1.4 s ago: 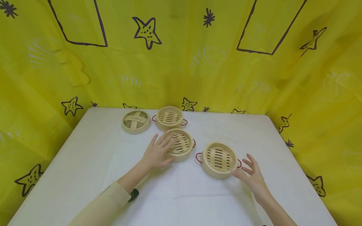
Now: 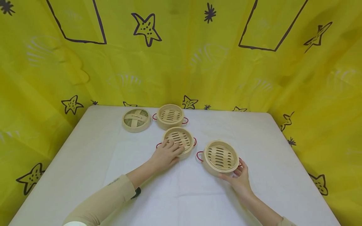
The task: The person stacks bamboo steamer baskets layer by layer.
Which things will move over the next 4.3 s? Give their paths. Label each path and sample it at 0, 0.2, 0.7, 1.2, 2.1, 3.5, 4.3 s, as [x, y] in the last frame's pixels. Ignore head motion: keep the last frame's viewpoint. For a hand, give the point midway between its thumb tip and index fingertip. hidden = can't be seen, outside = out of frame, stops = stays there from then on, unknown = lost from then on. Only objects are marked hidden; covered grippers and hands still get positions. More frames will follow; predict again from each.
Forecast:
bamboo steamer basket with red handles: [178, 143] [178, 143] [178, 143] [178, 143] [182, 138] [208, 141] [222, 148]
left hand: [185, 154] [185, 154] [185, 154] [184, 154] [189, 149] [213, 154] [227, 167]

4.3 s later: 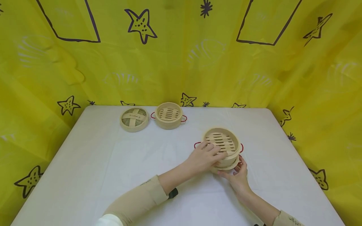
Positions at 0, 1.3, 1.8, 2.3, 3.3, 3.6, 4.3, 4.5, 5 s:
left hand: [227, 165] [230, 166] [230, 164] [230, 165] [230, 165] [230, 166] [229, 165] [227, 161] [215, 139]

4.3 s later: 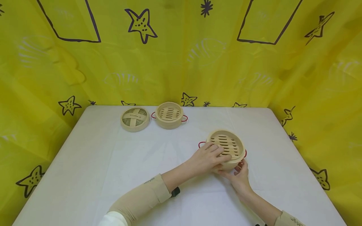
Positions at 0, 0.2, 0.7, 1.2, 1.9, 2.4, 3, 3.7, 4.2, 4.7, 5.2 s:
bamboo steamer basket with red handles: [169, 115] [169, 115] [169, 115] [169, 115] [169, 115] [169, 115] [169, 114] [169, 114] [169, 114] [172, 115] [178, 115]
left hand: [230, 165] [228, 161] [215, 139] [198, 124] [181, 117] [179, 117] [177, 119] [177, 120] [176, 121] [178, 121] [186, 121]

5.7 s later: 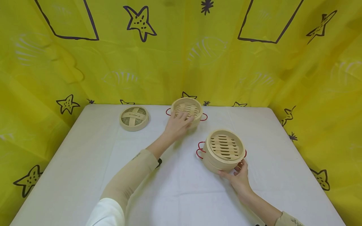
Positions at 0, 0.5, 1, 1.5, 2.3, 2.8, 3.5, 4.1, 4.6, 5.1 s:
bamboo steamer basket with red handles: [187, 113] [195, 112] [203, 113] [211, 118] [223, 129] [228, 136] [230, 140] stops
left hand: [195, 121] [204, 122] [213, 126] [220, 130] [234, 142] [241, 151] stops

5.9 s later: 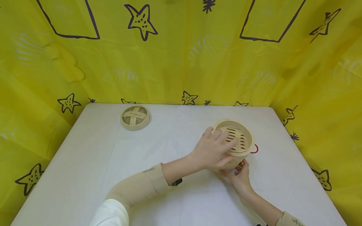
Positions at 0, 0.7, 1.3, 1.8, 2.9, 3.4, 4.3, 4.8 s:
left hand: [239, 149] [216, 138] [194, 125] [176, 119] [147, 114] [141, 113] stops

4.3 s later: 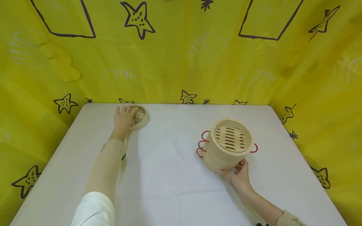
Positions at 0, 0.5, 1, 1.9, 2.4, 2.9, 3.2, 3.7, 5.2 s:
woven bamboo steamer lid: [134, 117] [134, 117] [133, 118] [134, 120] [137, 121] [141, 121] [145, 120] [154, 118] [190, 113]
left hand: [138, 113] [137, 114] [137, 115] [138, 116] [139, 117] [143, 117] [147, 116] [157, 113] [193, 109]

